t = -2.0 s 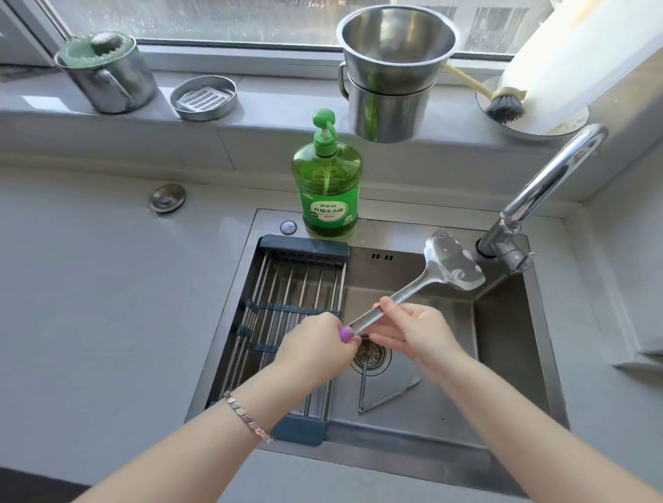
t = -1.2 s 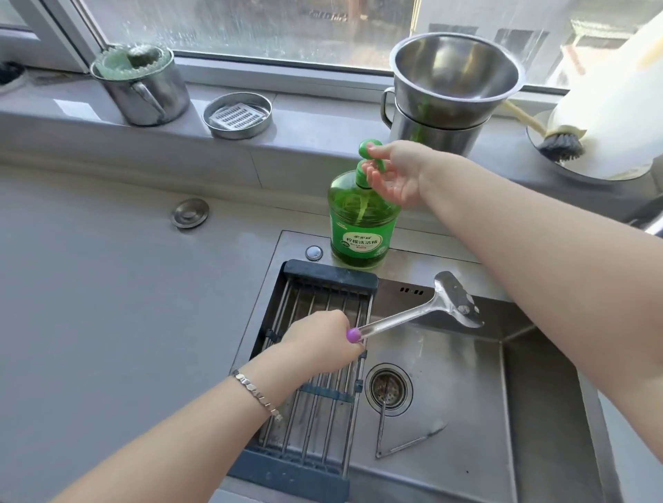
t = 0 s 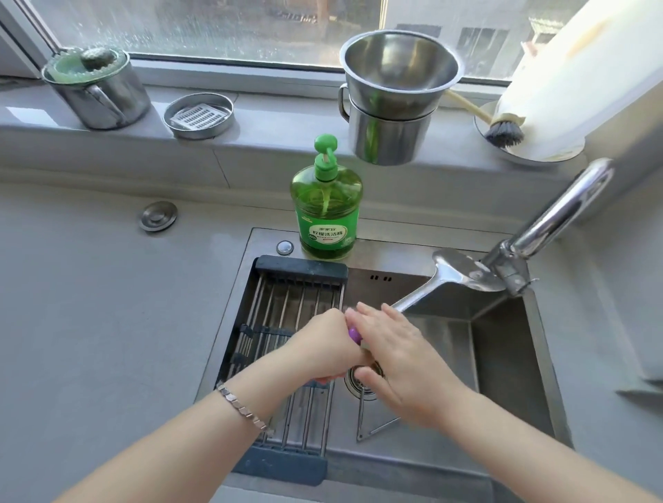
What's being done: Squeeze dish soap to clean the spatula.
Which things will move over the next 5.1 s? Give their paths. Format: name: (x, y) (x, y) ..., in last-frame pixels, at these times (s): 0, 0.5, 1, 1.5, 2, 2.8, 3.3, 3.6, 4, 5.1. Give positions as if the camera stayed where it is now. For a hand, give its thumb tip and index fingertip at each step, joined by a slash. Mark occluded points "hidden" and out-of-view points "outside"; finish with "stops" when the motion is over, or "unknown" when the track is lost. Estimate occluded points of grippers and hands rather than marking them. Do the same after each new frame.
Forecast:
steel spatula with purple handle: (379, 319) (393, 345) (400, 358) (410, 370) (412, 379) (408, 374) (413, 375) (420, 362) (391, 364) (367, 362)
left hand: (363, 350)/(354, 354) (379, 377)/(361, 377) (383, 379)/(366, 387) (387, 385)/(376, 397) (389, 387)/(375, 405) (386, 384)/(373, 400) (389, 387)/(379, 405) (413, 398)/(398, 402) (349, 296)/(386, 310) (277, 296)/(308, 294)
right hand: (348, 356)/(347, 316) (396, 363)/(407, 308) (435, 341)/(432, 328) (435, 347)/(413, 352) (472, 334)/(454, 331) (469, 322)/(442, 325) (469, 321)/(456, 321) (423, 347)/(412, 341) (385, 355)/(385, 391) (398, 353)/(418, 411)

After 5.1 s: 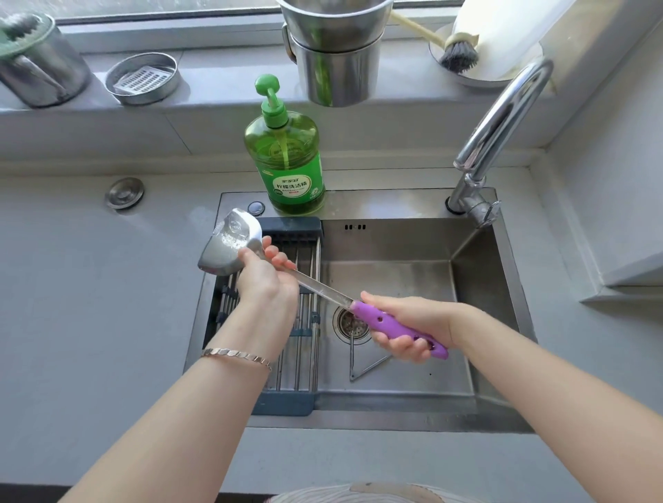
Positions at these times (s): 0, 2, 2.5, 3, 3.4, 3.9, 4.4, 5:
steel spatula with purple handle: (330, 295) hidden (305, 289) (328, 296) (303, 289) (311, 298) (337, 298) (296, 290)

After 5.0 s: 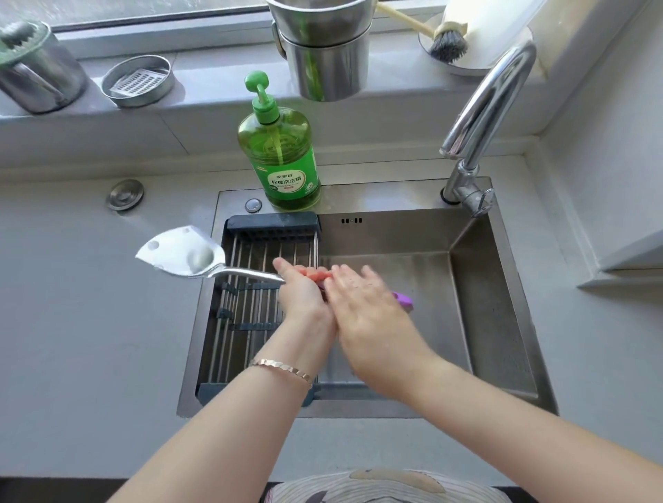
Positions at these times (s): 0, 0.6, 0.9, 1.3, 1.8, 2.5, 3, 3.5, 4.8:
steel spatula with purple handle: (290, 281) (272, 272) (264, 271) (275, 265) (293, 262) (282, 293) (258, 253) (265, 239) (297, 237)
left hand: (278, 255)/(306, 268) (260, 248)/(289, 259) (250, 249)/(280, 258) (261, 239)/(290, 258) (282, 232)/(309, 254) (294, 296)/(292, 310) (267, 259)/(239, 253) (270, 239)/(248, 234) (288, 240)/(284, 230)
right hand: (345, 313)/(342, 283) (372, 321)/(351, 282) (369, 312)/(347, 278) (382, 271)/(368, 309) (391, 272)/(388, 312) (379, 251)/(378, 281) (283, 95)/(283, 131) (249, 77)/(244, 92) (323, 197)/(306, 204)

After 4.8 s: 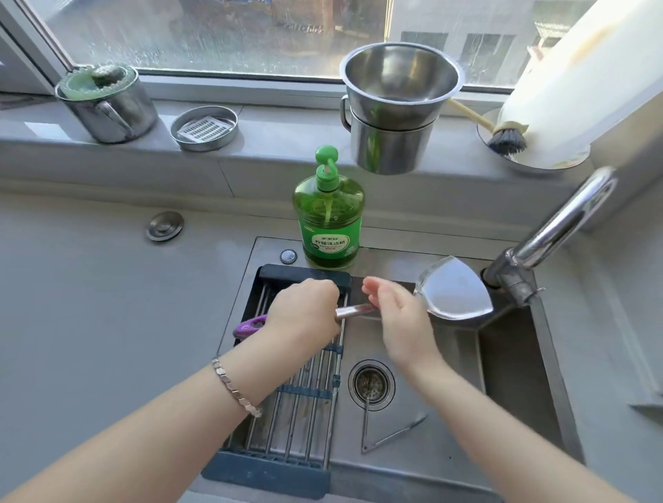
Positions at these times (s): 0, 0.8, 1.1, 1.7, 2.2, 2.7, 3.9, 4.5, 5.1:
steel spatula with purple handle: (342, 312) (369, 362) (374, 367) (384, 377) (387, 372) (382, 377) (383, 379) (378, 415) (359, 386)
left hand: (333, 315)/(328, 303) (368, 363)/(360, 357) (373, 370)/(364, 368) (382, 414)/(373, 416) (378, 411)/(373, 413) (363, 370)/(364, 356) (365, 398)/(355, 403) (360, 422)/(351, 421) (375, 398)/(358, 388)
right hand: (380, 280)/(358, 281) (366, 388)/(375, 335) (383, 377)/(381, 333) (381, 416)/(390, 339) (362, 450)/(375, 360) (380, 415)/(393, 354) (382, 429)/(389, 353) (410, 407)/(427, 415) (389, 359)/(406, 369)

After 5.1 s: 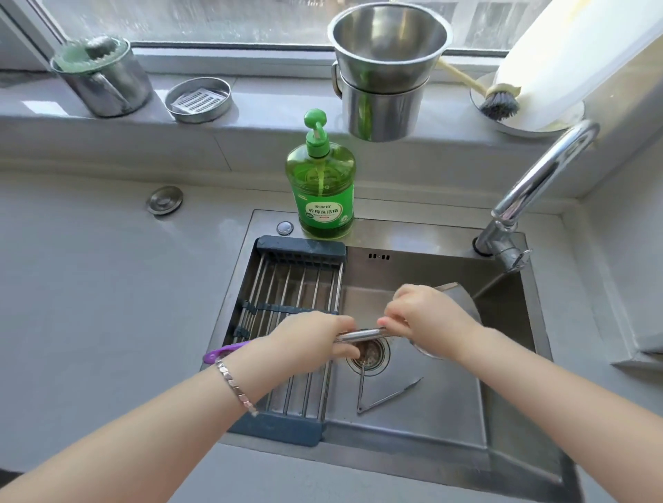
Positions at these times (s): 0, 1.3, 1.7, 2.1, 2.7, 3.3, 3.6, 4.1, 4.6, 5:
steel spatula with purple handle: (347, 337) (281, 264) (273, 271) (293, 302) (292, 339) (326, 343) (331, 349) (324, 351) (336, 353) (345, 358)
left hand: (362, 346)/(346, 339) (316, 254)/(288, 271) (308, 261)/(280, 277) (338, 301)/(304, 304) (347, 339)/(311, 347) (373, 352)/(331, 348) (373, 363)/(330, 352) (364, 367)/(320, 359) (376, 362)/(335, 370) (377, 362)/(342, 376)
right hand: (375, 312)/(392, 323) (307, 119)/(306, 132) (345, 145)/(330, 172) (375, 328)/(392, 291) (397, 366)/(405, 311) (397, 359)/(399, 322) (410, 352)/(451, 353) (425, 326)/(460, 346) (436, 301)/(445, 320) (415, 343)/(424, 337)

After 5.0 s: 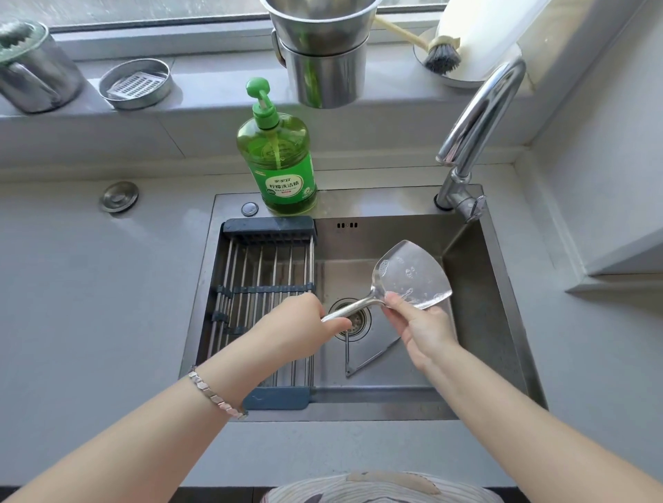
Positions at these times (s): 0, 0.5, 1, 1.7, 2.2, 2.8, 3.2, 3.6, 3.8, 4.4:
steel spatula with purple handle: (319, 322) (318, 320) (324, 318) (307, 338) (329, 330) (409, 302) (425, 297) (398, 309) stops
metal tongs: (360, 358) (360, 358) (360, 358) (360, 358) (360, 358) (360, 358) (360, 358) (360, 358) (363, 360) (377, 342)
left hand: (349, 320)/(317, 338) (352, 313)/(317, 332) (351, 315)/(319, 336) (351, 333)/(318, 349) (353, 330)/(322, 340) (385, 319)/(367, 329) (395, 316)/(398, 325) (376, 335)/(372, 324) (375, 346)/(377, 346) (384, 338)/(387, 334)
right hand: (383, 298)/(391, 291) (416, 261)/(416, 271) (417, 273)/(409, 279) (390, 290)/(406, 263) (367, 343)/(383, 305) (434, 309)/(425, 307) (464, 300)/(458, 306) (441, 311)/(439, 316) (442, 320)/(438, 324) (438, 313)/(434, 320)

